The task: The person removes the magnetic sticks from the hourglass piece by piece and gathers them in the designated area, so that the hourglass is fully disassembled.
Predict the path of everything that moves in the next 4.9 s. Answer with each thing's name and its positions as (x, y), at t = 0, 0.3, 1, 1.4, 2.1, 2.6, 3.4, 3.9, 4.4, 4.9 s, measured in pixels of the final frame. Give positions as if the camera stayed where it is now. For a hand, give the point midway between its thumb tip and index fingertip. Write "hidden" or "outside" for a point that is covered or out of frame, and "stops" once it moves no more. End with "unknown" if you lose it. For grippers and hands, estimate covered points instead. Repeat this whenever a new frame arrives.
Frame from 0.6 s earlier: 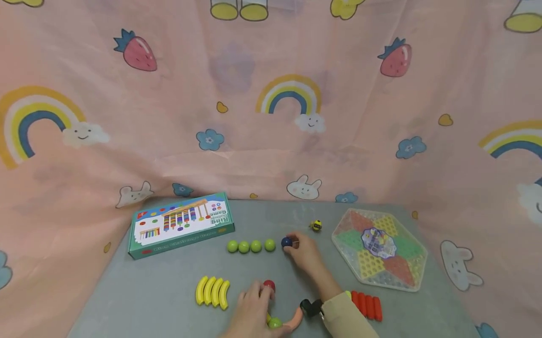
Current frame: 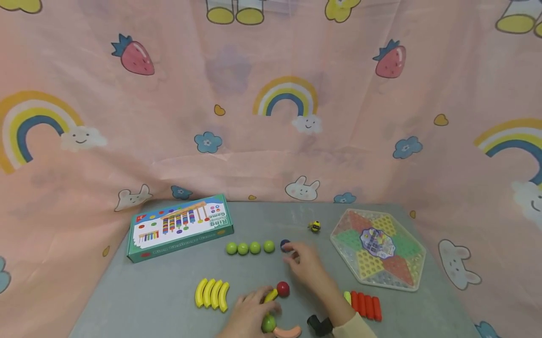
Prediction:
red magnetic ball: (283, 289) (283, 287) (301, 243) (297, 246) stops
yellow curved magnetic stick: (270, 298) (271, 298) (270, 296) (272, 296) (273, 298) (270, 300) (243, 293) (233, 302) (231, 295) (231, 295)
green magnetic ball: (268, 323) (269, 323) (272, 319) (272, 320) (281, 318) (288, 319) (289, 319) (289, 319) (299, 291) (301, 297)
pink curved magnetic stick: (288, 332) (288, 333) (291, 327) (292, 329) (296, 323) (299, 320) (300, 320) (304, 318) (293, 312) (292, 319)
left hand: (288, 323) (286, 325) (289, 322) (283, 319) (287, 312) (284, 300) (259, 290) (262, 292) (292, 316) (304, 320)
right hand: (291, 254) (286, 288) (304, 243) (303, 246) (289, 319) (295, 319) (298, 318) (307, 317) (307, 294) (303, 298)

